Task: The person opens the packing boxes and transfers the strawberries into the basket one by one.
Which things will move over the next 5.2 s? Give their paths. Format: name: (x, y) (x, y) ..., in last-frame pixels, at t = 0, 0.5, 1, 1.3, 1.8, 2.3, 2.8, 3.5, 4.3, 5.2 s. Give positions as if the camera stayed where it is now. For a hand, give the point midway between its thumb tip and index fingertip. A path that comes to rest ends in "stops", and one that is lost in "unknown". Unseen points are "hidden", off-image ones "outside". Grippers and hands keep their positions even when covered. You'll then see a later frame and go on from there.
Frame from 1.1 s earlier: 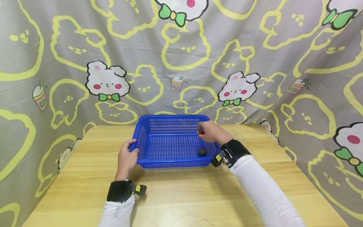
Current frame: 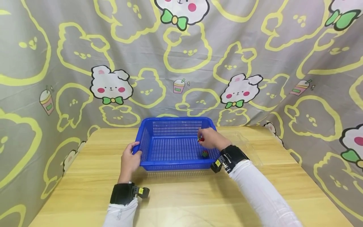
red strawberry with green leaves: (201, 139) (200, 149) (204, 146) stops
right hand: (198, 142) (198, 143) (202, 141) (209, 136) (220, 135) (227, 140) (232, 149) (234, 160) (235, 165) (236, 165)

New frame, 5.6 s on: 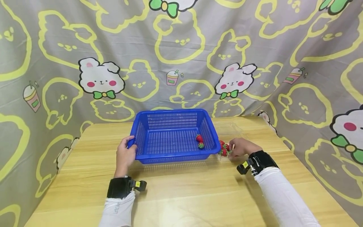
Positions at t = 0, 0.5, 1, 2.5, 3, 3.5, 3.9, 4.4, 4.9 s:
small red strawberry: hidden hidden hidden (232, 142) (232, 137) (229, 133) (227, 131) (225, 130) (220, 128)
right hand: (232, 155) (233, 154) (232, 153) (231, 146) (229, 143) (227, 139) (224, 134) (221, 131) (216, 129)

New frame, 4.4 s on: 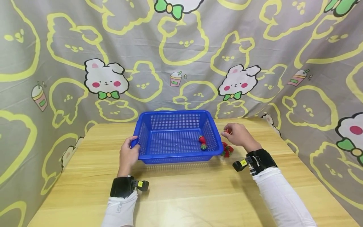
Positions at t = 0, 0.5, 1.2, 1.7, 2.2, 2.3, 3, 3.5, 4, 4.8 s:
small red strawberry: (228, 131) (223, 130) (211, 132) (203, 133) (199, 140) (199, 141) (194, 149) stops
right hand: (224, 133) (219, 130) (209, 135) (201, 135) (196, 136) (195, 135) (198, 133) (210, 126) (223, 133) (231, 150)

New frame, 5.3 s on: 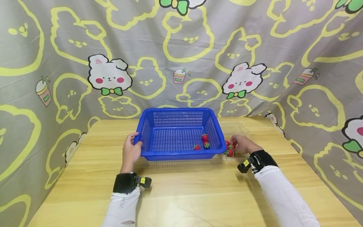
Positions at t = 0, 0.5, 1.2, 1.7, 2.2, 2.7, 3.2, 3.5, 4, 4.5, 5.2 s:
red strawberry with green leaves: (233, 146) (233, 146) (234, 145) (235, 144) (235, 141) (234, 138) (234, 137) (233, 136) (234, 134) (233, 132) (231, 129)
right hand: (235, 149) (235, 149) (235, 149) (235, 148) (235, 145) (235, 142) (233, 140) (233, 139) (234, 137) (233, 135) (230, 132)

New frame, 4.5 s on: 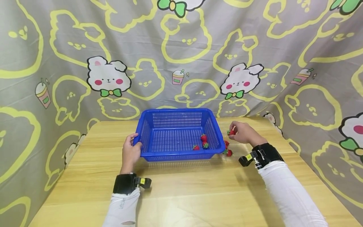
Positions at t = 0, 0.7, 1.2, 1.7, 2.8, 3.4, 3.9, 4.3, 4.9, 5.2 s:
red strawberry with green leaves: (232, 132) (230, 129) (227, 127) (222, 126) (211, 127) (205, 128) (198, 135) stops
right hand: (232, 135) (229, 132) (226, 130) (222, 129) (210, 129) (204, 130) (207, 128) (214, 126) (225, 134) (223, 141)

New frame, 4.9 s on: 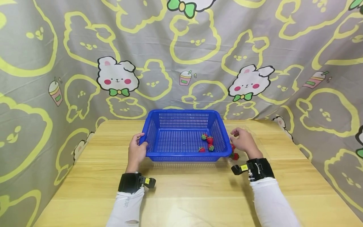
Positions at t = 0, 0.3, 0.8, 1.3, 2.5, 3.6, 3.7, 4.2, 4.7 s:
large red strawberry: (233, 146) (233, 146) (232, 144) (232, 144) (234, 141) (236, 135) (236, 134) (232, 129) (228, 122)
right hand: (232, 137) (230, 144) (229, 149) (229, 149) (233, 142) (237, 134) (237, 133) (233, 129) (228, 121)

